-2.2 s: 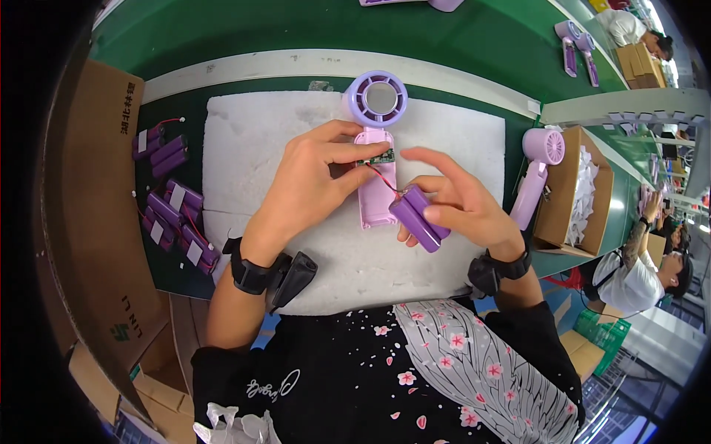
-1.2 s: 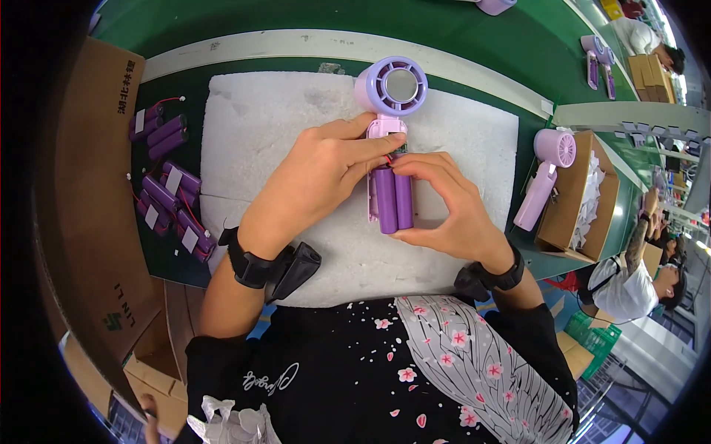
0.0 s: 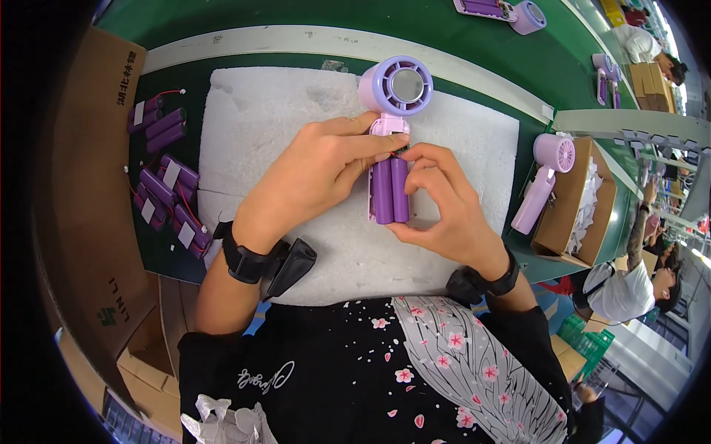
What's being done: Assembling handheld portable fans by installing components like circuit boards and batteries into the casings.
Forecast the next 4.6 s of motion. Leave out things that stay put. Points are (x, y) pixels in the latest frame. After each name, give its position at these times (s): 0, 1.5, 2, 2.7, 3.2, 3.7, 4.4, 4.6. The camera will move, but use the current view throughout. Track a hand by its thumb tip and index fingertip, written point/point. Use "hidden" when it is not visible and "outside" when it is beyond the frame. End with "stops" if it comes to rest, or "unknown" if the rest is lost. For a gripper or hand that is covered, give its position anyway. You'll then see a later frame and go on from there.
lilac handheld fan with open casing: (391, 138) (396, 143) (405, 141) (555, 31) stops
purple battery pack: (390, 191) (392, 194) (399, 190) (556, 37) stops
lilac handheld fan with open casing: (543, 180) (543, 180) (543, 180) (532, 172) (539, 153) (405, 125) (413, 157) (413, 157)
purple battery pack: (166, 131) (166, 131) (166, 131) (162, 126) (161, 124) (141, 119) (466, 168) (452, 172)
small green circuit board: hidden hidden hidden hidden hidden (369, 129) (368, 147) (360, 153)
left hand: (360, 151)/(400, 133) (386, 192)/(405, 140) (399, 182)/(424, 137) (209, 142)/(209, 92) (160, 146)/(163, 102) (147, 140)/(146, 99) (372, 164)/(386, 139) (366, 176)/(368, 148)
right hand: (395, 220)/(408, 190) (397, 176)/(396, 156) (407, 218)/(411, 170) (510, 147)/(545, 117) (514, 168)/(549, 139) (411, 147)/(409, 122) (437, 151)/(429, 129) (413, 166)/(429, 141)

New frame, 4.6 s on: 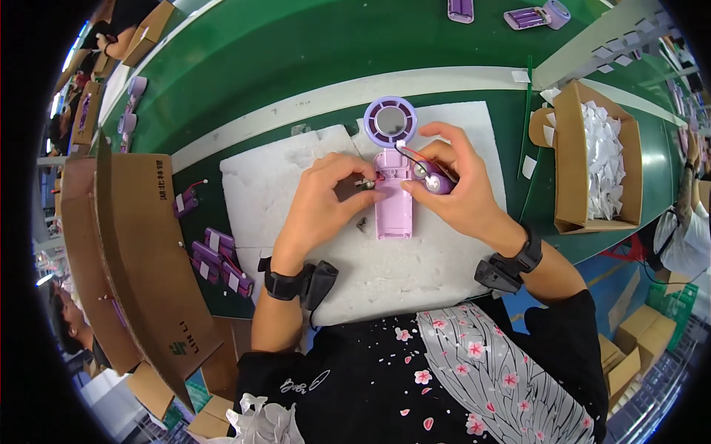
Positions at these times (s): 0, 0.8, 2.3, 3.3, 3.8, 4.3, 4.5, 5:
purple battery pack: (434, 178) (416, 205) (424, 202) (428, 188) (425, 211) (425, 212) (423, 218) (427, 201)
small green circuit board: (364, 183) (377, 196) hidden hidden (368, 202) (367, 202) (368, 202) (376, 194)
left hand: (377, 200)/(371, 177) (382, 211)/(387, 191) (381, 188)/(381, 196) (389, 207)/(389, 204) (389, 210)/(388, 203) (391, 212)/(390, 204) (391, 211)/(391, 205) (382, 219)/(387, 189)
right hand: (407, 182)/(414, 155) (410, 201)/(403, 185) (402, 213)/(401, 180) (414, 202)/(411, 189) (409, 214)/(421, 206) (413, 212)/(412, 205) (414, 212)/(411, 210) (413, 208)/(407, 202)

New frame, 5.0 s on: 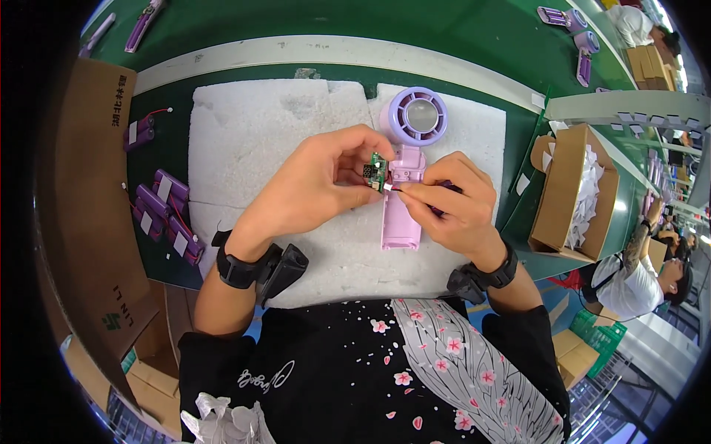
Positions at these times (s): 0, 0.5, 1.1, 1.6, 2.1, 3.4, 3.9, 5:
small green circuit board: (375, 172) (383, 169) (393, 168) (397, 170) (401, 167) (407, 170) (410, 174) (410, 180)
left hand: (374, 200)/(388, 168) (376, 197)/(387, 162) (372, 188)/(399, 154) (373, 187)/(400, 155) (375, 183)/(392, 157) (385, 187)/(399, 161) (389, 193)/(403, 159) (385, 192)/(405, 164)
right hand: (407, 195)/(408, 188) (406, 191)/(406, 183) (400, 193)/(401, 184) (403, 186)/(416, 155) (402, 182)/(415, 151) (409, 180)/(416, 153) (415, 183)/(419, 167) (418, 189)/(420, 171)

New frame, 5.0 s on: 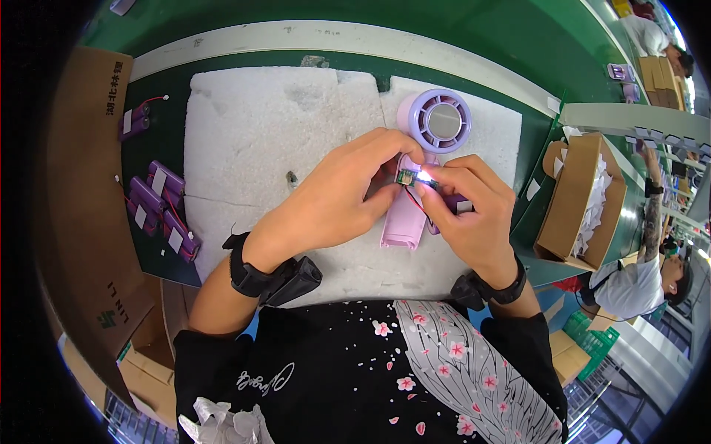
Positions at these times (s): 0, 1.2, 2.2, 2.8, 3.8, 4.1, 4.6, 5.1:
lilac handheld fan with open casing: (419, 170) (417, 167) (419, 161) (394, 156) (398, 146) stops
purple battery pack: (452, 208) (454, 204) (452, 194) (434, 188) (438, 219) (441, 224) (407, 210) (402, 200)
small green circuit board: (417, 179) (418, 180) (414, 172) (396, 165) (400, 159) (403, 159) (413, 159) (415, 161)
left hand: (389, 191)/(412, 162) (390, 184)/(423, 172) (397, 180)/(424, 166) (375, 176)/(404, 156) (387, 172)/(408, 146) (396, 173)/(412, 148) (391, 169)/(417, 146) (388, 170)/(416, 146)
right hand: (424, 188)/(427, 170) (450, 205)/(462, 188) (460, 211)/(462, 206) (454, 206)/(462, 204) (434, 242)/(419, 198) (442, 278)/(425, 191) (410, 246)/(410, 178) (408, 234)/(409, 195)

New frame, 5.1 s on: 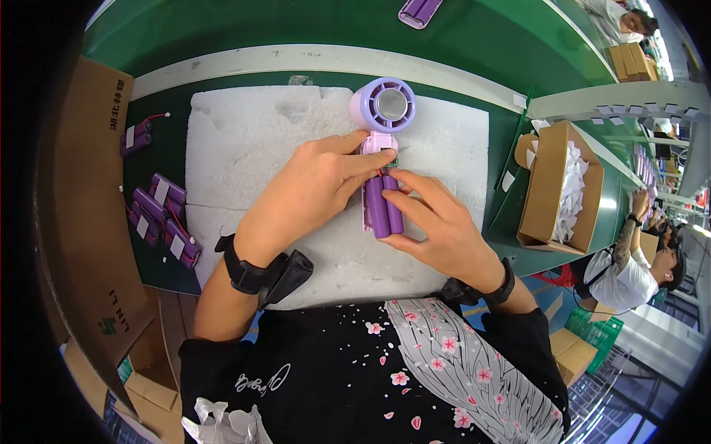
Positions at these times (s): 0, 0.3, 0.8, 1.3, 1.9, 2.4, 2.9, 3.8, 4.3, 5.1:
lilac handheld fan with open casing: (381, 154) (384, 154) (384, 151) (385, 151) (413, 87) outside stops
purple battery pack: (384, 205) (386, 202) (382, 196) (383, 194) (412, 123) (423, 0) stops
purple battery pack: (136, 138) (136, 138) (136, 138) (136, 138) (136, 138) (151, 135) (154, 114) (393, 113) (407, 126) (405, 138)
white adhesive backing paper: (130, 137) (130, 137) (130, 137) (130, 137) (130, 137) hidden hidden (394, 123) (413, 134) (407, 145)
left hand: (367, 174)/(390, 150) (367, 171)/(390, 150) (373, 190)/(392, 152) (371, 200)/(387, 152) (377, 170)/(386, 120) (155, 140)/(155, 105) (180, 120)/(159, 89) (384, 107)/(393, 87) (390, 145)/(409, 107) (392, 156)/(411, 120)
right hand: (391, 234)/(388, 195) (389, 229)/(396, 207) (377, 226)/(396, 193) (387, 185)/(388, 164) (404, 155)/(410, 109) (378, 150)/(378, 140) (368, 148)/(370, 129) (391, 135)/(402, 120) (437, 120)/(431, 117) (436, 125)/(429, 120)

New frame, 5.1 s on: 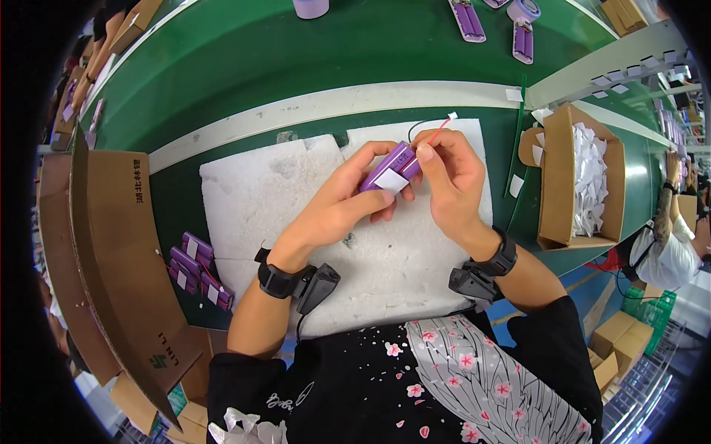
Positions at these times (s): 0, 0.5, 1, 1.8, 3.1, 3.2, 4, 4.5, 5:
purple battery pack: (391, 173) (384, 153) (388, 158) (394, 157) (376, 149) (368, 148) (382, 169) (388, 165) (387, 161)
white adhesive backing paper: (391, 181) hidden hidden (395, 174) (376, 172) (372, 171) hidden hidden hidden
left hand: (389, 189)/(406, 148) (380, 159)/(392, 121) (392, 172)/(403, 123) (390, 173)/(407, 133) (359, 154)/(369, 119) (347, 142)/(363, 115) (366, 150)/(388, 144) (369, 178)/(394, 142) (369, 178)/(395, 140)
right hand: (423, 151)/(418, 146) (392, 170)/(389, 176) (394, 172)/(388, 179) (399, 175)/(392, 187) (385, 176)/(385, 182) (384, 179)/(383, 185) (422, 138)/(410, 129) (426, 139)/(417, 137) (429, 138)/(421, 140)

